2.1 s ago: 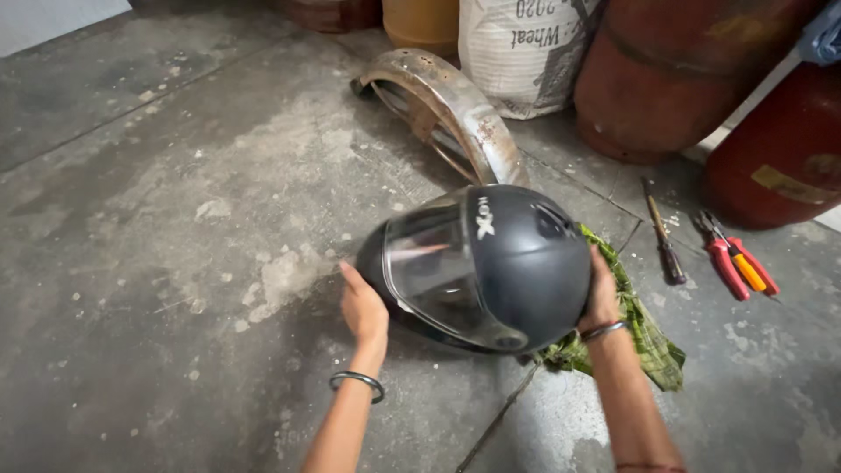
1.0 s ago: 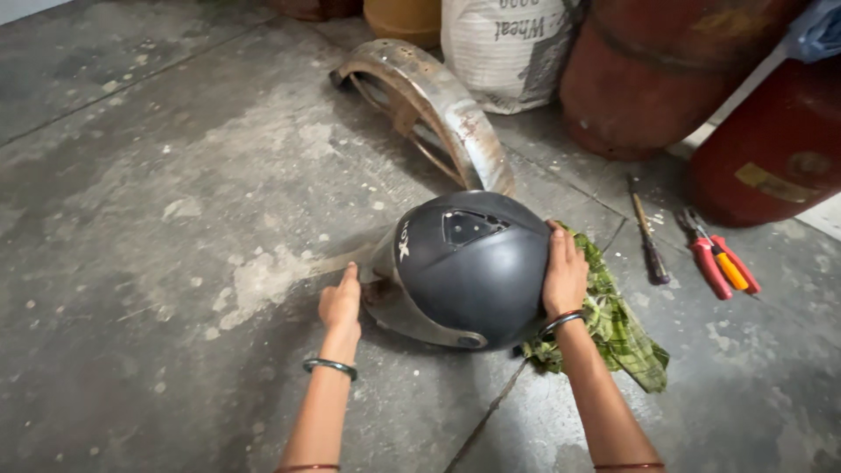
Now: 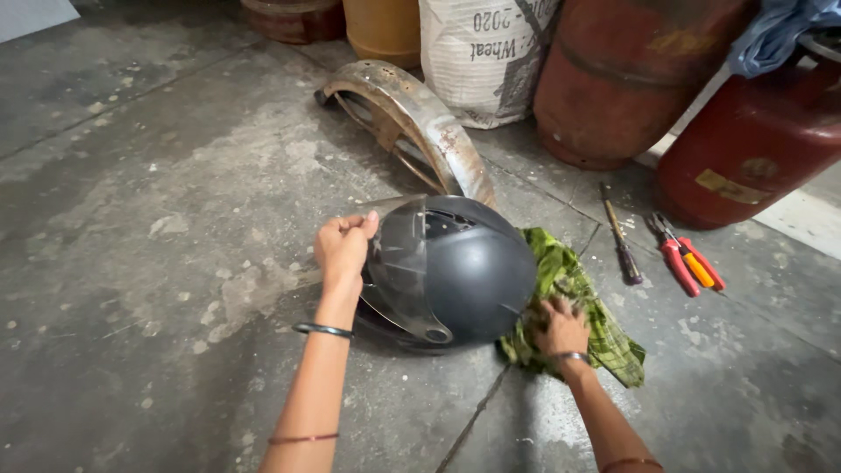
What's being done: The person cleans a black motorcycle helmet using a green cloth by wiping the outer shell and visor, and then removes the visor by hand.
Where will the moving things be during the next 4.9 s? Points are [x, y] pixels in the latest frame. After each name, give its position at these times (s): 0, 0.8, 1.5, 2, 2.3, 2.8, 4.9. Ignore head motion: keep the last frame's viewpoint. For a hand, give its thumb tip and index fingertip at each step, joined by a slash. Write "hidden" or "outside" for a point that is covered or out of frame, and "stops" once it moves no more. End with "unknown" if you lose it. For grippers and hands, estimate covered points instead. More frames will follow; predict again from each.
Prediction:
black motorcycle helmet with visor: [447, 273] [428, 252] [441, 252] [445, 251] [449, 258] [441, 260] [434, 270]
green checked cloth: [576, 309] [501, 276] [495, 263] [511, 252] [535, 317] [517, 263] [427, 228]
left hand: [376, 214]/[365, 220] [465, 190]/[459, 190] [460, 183]/[453, 198] [474, 199]/[450, 189] [468, 202]/[451, 196] [463, 207]/[450, 192] [326, 229]/[336, 259]
right hand: [539, 320]/[543, 296] [505, 245]/[514, 230] [453, 297]/[465, 277] [486, 240]/[476, 232] [491, 317]/[486, 295] [512, 276]/[509, 260] [420, 207]/[417, 183]

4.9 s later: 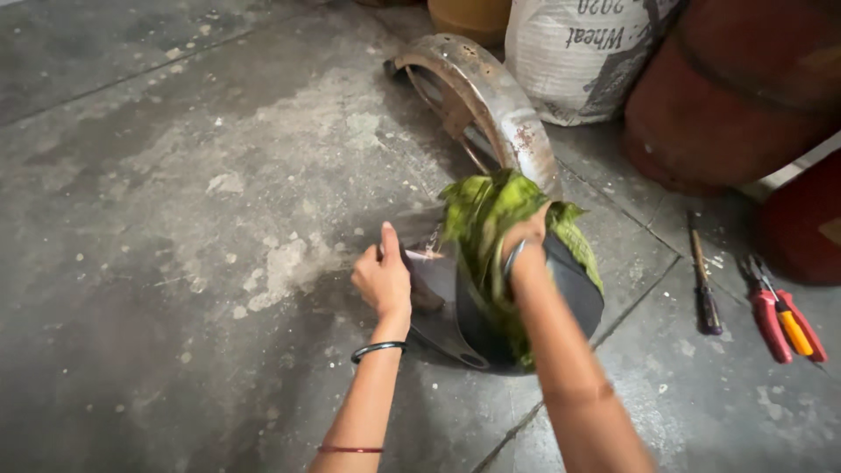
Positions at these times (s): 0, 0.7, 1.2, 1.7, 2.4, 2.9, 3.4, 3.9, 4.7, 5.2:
black motorcycle helmet with visor: [497, 289] [488, 296] [554, 274] [657, 343] [660, 340] [675, 345] [679, 337] [716, 341] [648, 307] [624, 305]
green checked cloth: [499, 243] [627, 328] [746, 372] [679, 437] [656, 454] [639, 462] [735, 444] [702, 452] [727, 396] [690, 409]
left hand: [390, 225]/[393, 256] [510, 193]/[480, 221] [697, 324]/[660, 309] [629, 287]/[636, 272] [661, 276]/[667, 248] [680, 276]/[686, 253] [681, 275]/[672, 246] [778, 331]/[754, 298] [737, 253]/[693, 280] [725, 234]/[675, 258]
right hand: [490, 213]/[491, 186] [686, 353]/[660, 329] [815, 316]/[792, 283] [695, 400]/[670, 378] outside/[651, 459] outside/[636, 449] [743, 386]/[735, 379] [772, 409]/[768, 398] [759, 312]/[748, 291] [726, 349]/[690, 348]

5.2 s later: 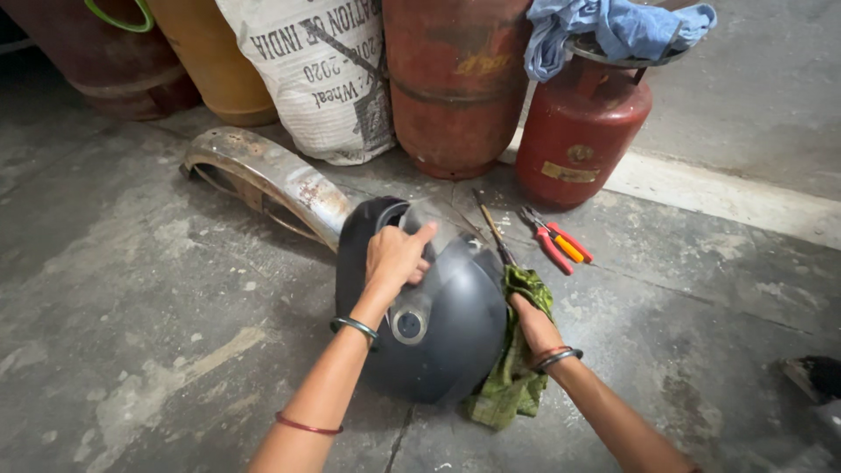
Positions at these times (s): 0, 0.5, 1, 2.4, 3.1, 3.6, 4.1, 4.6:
black motorcycle helmet with visor: [420, 302] [416, 305] [416, 298] [410, 299] [403, 336] [361, 353] [302, 341] [315, 341]
green checked cloth: [515, 355] [514, 320] [479, 343] [478, 339] [507, 347] [449, 424] [417, 382] [396, 398]
left hand: [434, 224]/[420, 253] [439, 235]/[422, 249] [445, 237]/[442, 255] [421, 241]/[435, 265] [417, 261]/[382, 289] [434, 334]/[423, 288] [320, 295]/[332, 255] [332, 312]/[348, 270]
right hand: [513, 296]/[499, 307] [478, 311]/[474, 299] [496, 261]/[497, 256] [496, 244]/[480, 259] [488, 259]/[472, 271] [385, 324]/[367, 316] [375, 334]/[372, 333] [334, 311]/[336, 309]

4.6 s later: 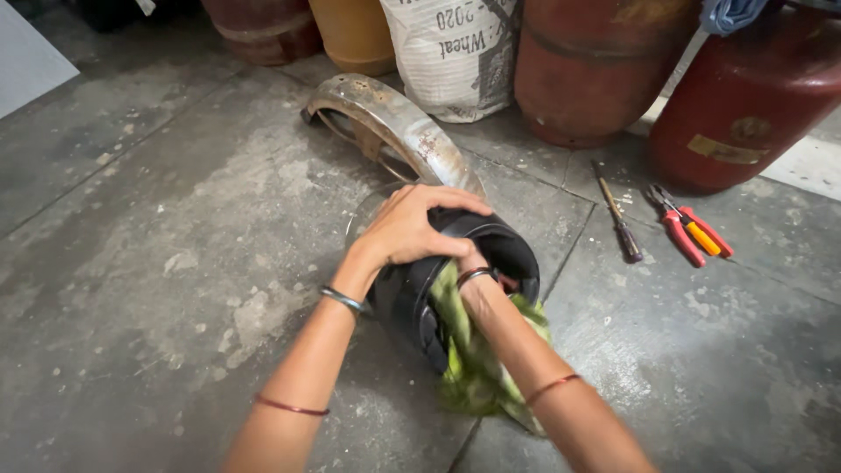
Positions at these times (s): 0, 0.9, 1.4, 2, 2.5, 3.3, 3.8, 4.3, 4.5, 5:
black motorcycle helmet with visor: [447, 282] [445, 291] [449, 284] [453, 253] [455, 257] [452, 265] [398, 261] [371, 273] [397, 295] [533, 309]
green checked cloth: [484, 355] [515, 368] [537, 294] [525, 371] [536, 290] [489, 290] [528, 334] [527, 322] [527, 316] [606, 292]
left hand: [469, 256]/[487, 216] [470, 237]/[482, 200] [471, 151]/[444, 196] [444, 151]/[424, 163] [434, 151]/[446, 159] [426, 149]/[423, 155] [298, 196]/[307, 208] [471, 236]/[433, 239] [473, 215]/[431, 235] [496, 212]/[472, 254]
right hand: [432, 260]/[433, 258] [490, 283]/[501, 283] [488, 228]/[480, 202] [531, 301]/[531, 301] [460, 146]/[470, 143] [460, 148]/[473, 158] [491, 280]/[486, 276] [459, 272]/[455, 268] [478, 271]/[487, 249] [555, 215]/[558, 215]

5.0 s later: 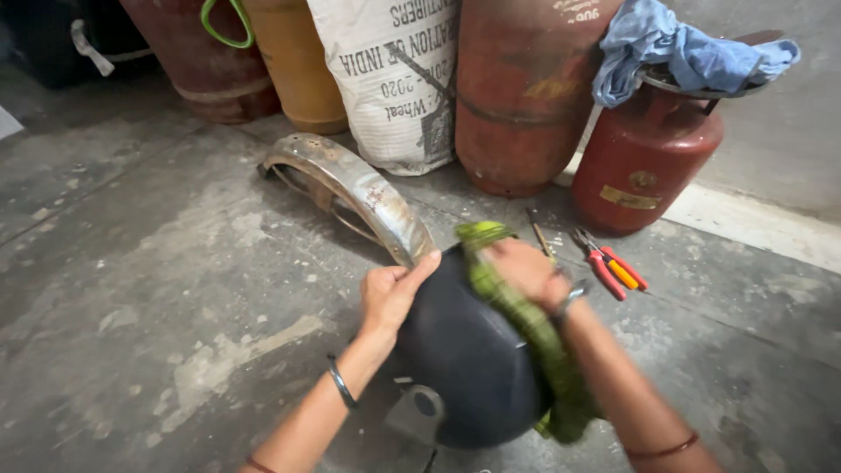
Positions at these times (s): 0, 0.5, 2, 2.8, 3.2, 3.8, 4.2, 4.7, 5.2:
black motorcycle helmet with visor: [467, 344] [449, 352] [464, 355] [491, 349] [478, 348] stops
green checked cloth: [536, 328] [549, 355] [566, 367] [586, 397] [540, 391] [595, 281] [531, 346] [527, 367] [528, 357]
left hand: [431, 259]/[413, 297] [442, 263]/[430, 299] [540, 321]/[480, 318] [423, 274]/[444, 286] [474, 257]/[457, 251] [518, 265]/[505, 247] [494, 263]/[491, 243] [468, 267]/[476, 260] [456, 266]/[472, 266]
right hand: [488, 262]/[492, 262] [497, 269]/[495, 270] [541, 302]/[519, 299] [577, 321]/[548, 310] [524, 350]/[499, 343] [556, 335]/[545, 325] [564, 270]/[570, 259] [475, 368]/[466, 336] [496, 307]/[488, 295]

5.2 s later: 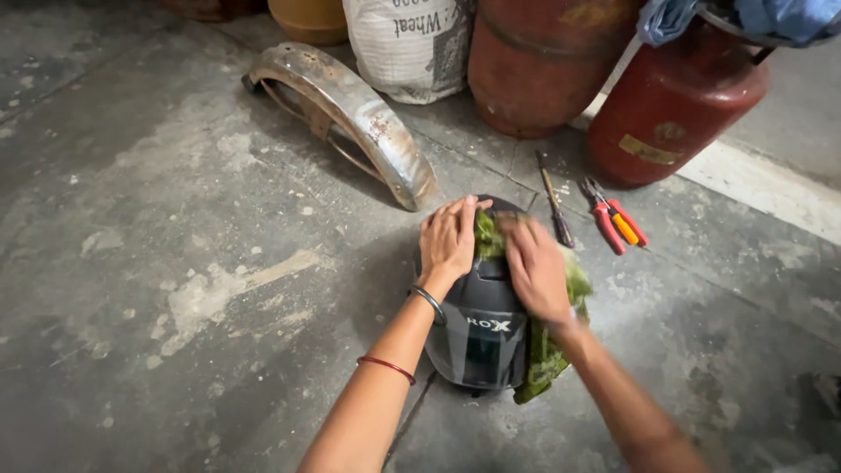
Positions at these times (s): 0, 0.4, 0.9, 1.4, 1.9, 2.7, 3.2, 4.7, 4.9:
black motorcycle helmet with visor: [480, 292] [483, 290] [488, 287] [489, 292] [489, 289] [485, 290] [503, 331] [506, 256] [509, 258]
green checked cloth: [541, 302] [543, 292] [535, 293] [547, 253] [542, 252] [545, 254] [533, 265] [620, 333] [620, 333]
left hand: [472, 201]/[487, 202] [470, 204]/[486, 203] [470, 206]/[485, 203] [459, 198]/[464, 203] [453, 196]/[454, 199] [413, 221]/[434, 217] [382, 268]/[409, 271] [569, 303]/[563, 215] [572, 303]/[560, 212]
right hand: [511, 249]/[503, 235] [516, 224]/[508, 216] [517, 295]/[512, 262] [494, 217]/[496, 208] [478, 198]/[475, 193] [474, 206]/[473, 205] [435, 282]/[439, 270] [572, 344]/[575, 325] [584, 330]/[583, 312]

